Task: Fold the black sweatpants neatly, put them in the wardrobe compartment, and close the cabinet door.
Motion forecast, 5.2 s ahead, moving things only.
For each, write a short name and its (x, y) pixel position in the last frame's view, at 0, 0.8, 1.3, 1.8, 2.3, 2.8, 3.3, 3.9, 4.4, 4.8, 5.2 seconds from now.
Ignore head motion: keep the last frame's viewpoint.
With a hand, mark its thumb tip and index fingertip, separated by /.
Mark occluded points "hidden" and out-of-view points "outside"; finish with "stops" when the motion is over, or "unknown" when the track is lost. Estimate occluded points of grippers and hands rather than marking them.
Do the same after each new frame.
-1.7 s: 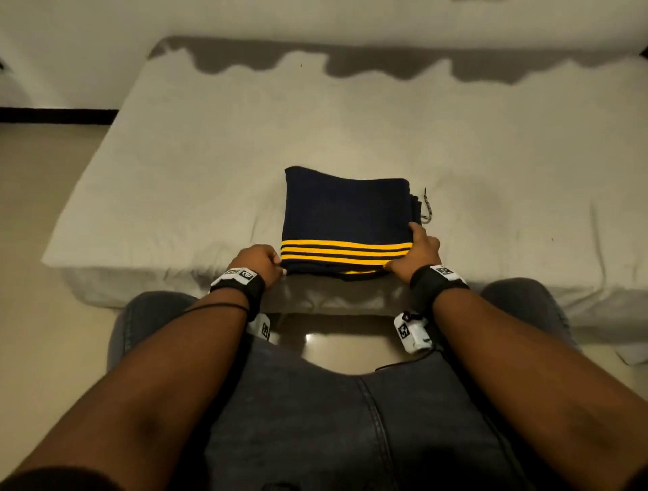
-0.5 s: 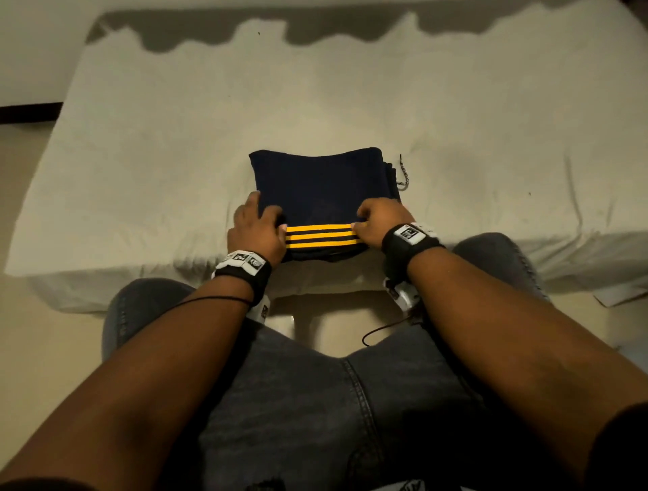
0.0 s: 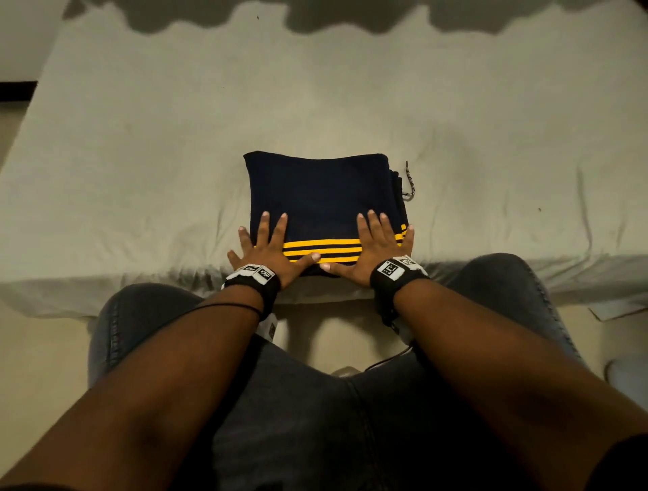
dark sweatpants with yellow stripes: (324, 211) (324, 209) (331, 210) (327, 204) (325, 169) (328, 186) (331, 182) (332, 184) (328, 189) (326, 193) (325, 195)
left hand: (315, 255)/(285, 216) (295, 150)/(300, 149) (279, 145)/(260, 145) (275, 164)/(273, 164) (233, 197)/(260, 191) (331, 218)/(319, 174) (338, 210)/(324, 160) (327, 211)/(305, 155) (329, 256)/(319, 204) (286, 269)/(267, 221) (262, 270)/(247, 219)
right hand: (326, 263)/(362, 215) (343, 154)/(340, 154) (388, 151)/(401, 148) (375, 171)/(377, 171) (411, 192)/(395, 167) (381, 168)/(393, 146) (333, 206)/(348, 156) (339, 216)/(360, 160) (327, 264)/(325, 201) (346, 257)/(363, 198) (374, 248)/(388, 198)

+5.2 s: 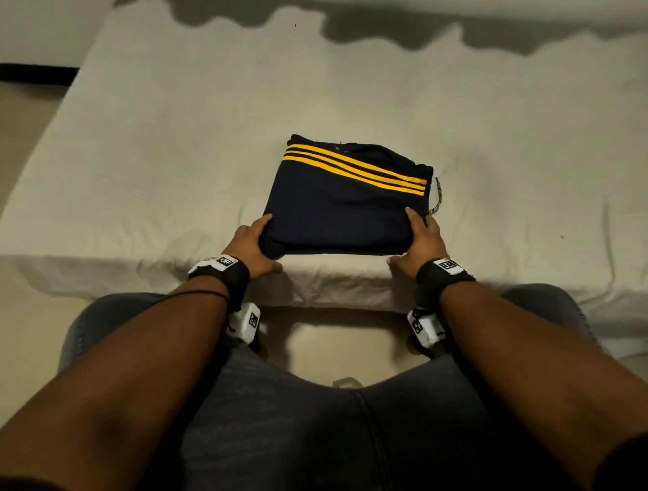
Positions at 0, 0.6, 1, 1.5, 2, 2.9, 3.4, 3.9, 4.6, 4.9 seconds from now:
dark sweatpants with yellow stripes: (347, 199) (350, 185) (361, 221) (350, 234) (347, 235) (350, 232) (349, 232) (351, 235) stops
left hand: (278, 267)/(267, 216) (269, 214)/(278, 196) (262, 135)/(259, 135) (311, 191)/(304, 179) (284, 175)/(285, 165) (302, 165)/(294, 153) (275, 216)/(271, 233) (297, 270)/(277, 282) (293, 261)/(269, 249) (300, 233)/(267, 217)
right hand: (391, 257)/(410, 208) (407, 225)/(408, 205) (474, 182)/(473, 194) (414, 202)/(422, 196) (414, 195)/(422, 202) (410, 190)/(416, 189) (417, 221)/(429, 241) (397, 276)/(417, 288) (409, 252)/(441, 240) (404, 235)/(444, 229)

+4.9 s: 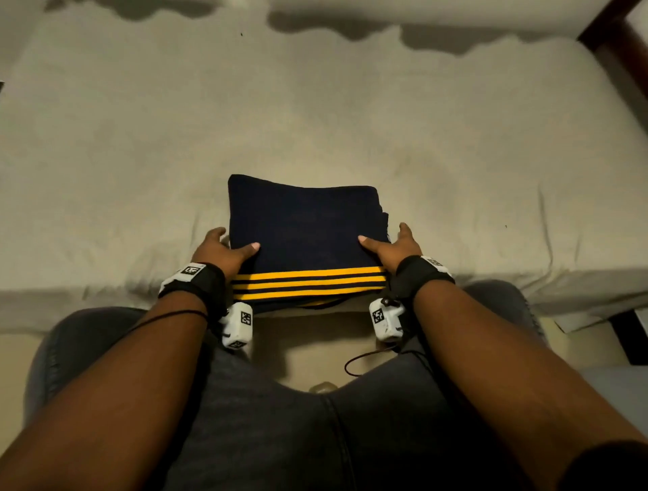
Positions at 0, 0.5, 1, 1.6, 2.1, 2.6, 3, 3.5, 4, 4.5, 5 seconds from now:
dark sweatpants with yellow stripes: (307, 243) (317, 216) (330, 210) (335, 214) (332, 211) stops
left hand: (257, 243)/(224, 229) (291, 241)/(279, 247) (281, 252)/(263, 246) (278, 255)/(266, 240) (259, 254)/(247, 241) (284, 249)/(267, 254) (290, 185)/(287, 199) (304, 171)/(297, 179) (305, 146)/(302, 156) (317, 185)/(290, 162) (308, 224)/(299, 223)
right hand: (360, 236)/(399, 227) (368, 166)/(374, 147) (353, 253)/(386, 227) (376, 268)/(394, 266) (392, 258)/(400, 262) (380, 238)/(395, 253) (385, 197)/(383, 208) (387, 171)/(383, 183) (380, 159)/(381, 162) (368, 170)/(383, 183) (364, 219)/(370, 210)

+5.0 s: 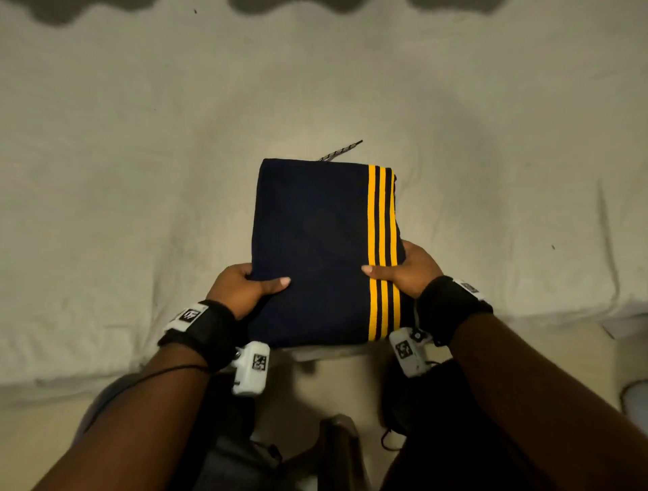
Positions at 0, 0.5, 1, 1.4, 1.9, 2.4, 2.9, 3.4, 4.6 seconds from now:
left hand: (291, 280)/(281, 275) (302, 238)/(291, 230) unknown
right hand: (363, 266)/(372, 248) (388, 251)/(403, 207) unknown

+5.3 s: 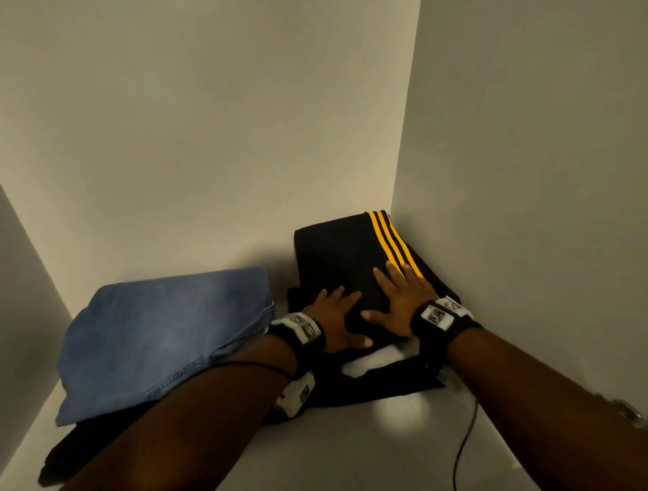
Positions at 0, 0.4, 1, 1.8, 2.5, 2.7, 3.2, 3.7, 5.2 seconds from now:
dark sweatpants with yellow stripes: (354, 275) (363, 282) (368, 295) (357, 285) (365, 285) stops
folded blue jeans: (162, 339) (162, 339) (162, 339) (162, 339) (179, 329) (180, 328) (166, 366) (172, 369) (180, 376)
left hand: (371, 342)/(357, 288) (365, 295)/(354, 270) (361, 312)/(358, 254) (368, 319)/(366, 277) (187, 407)/(171, 331) (149, 399)/(140, 346) (139, 459)/(140, 391) (114, 364)/(89, 343) outside/(178, 400)
right hand: (363, 313)/(374, 268) (357, 275)/(365, 246) (373, 299)/(356, 243) (359, 305)/(368, 253) (218, 398)/(215, 318) (225, 386)/(222, 330) (225, 430)/(220, 374) (201, 343)/(243, 311) (215, 481)/(201, 381)

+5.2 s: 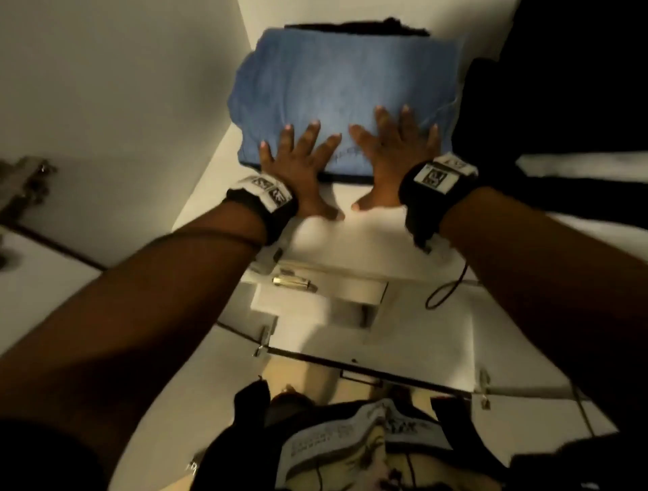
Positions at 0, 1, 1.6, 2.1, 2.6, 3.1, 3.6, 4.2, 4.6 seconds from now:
folded blue jeans: (344, 99) hidden hidden (306, 215) stops
left wardrobe door: (71, 294) (71, 294) (71, 294) (71, 294) (71, 294) (71, 294) outside outside (70, 79)
right wardrobe door: (547, 430) (547, 430) (547, 430) (547, 430) (547, 430) outside outside outside outside
left hand: (341, 219)/(333, 137) (304, 341)/(301, 297) (294, 387)/(288, 355) outside/(314, 477) outside unknown
right hand: (353, 211)/(356, 127) (315, 343)/(326, 295) (295, 388)/(310, 336) outside/(350, 452) outside unknown

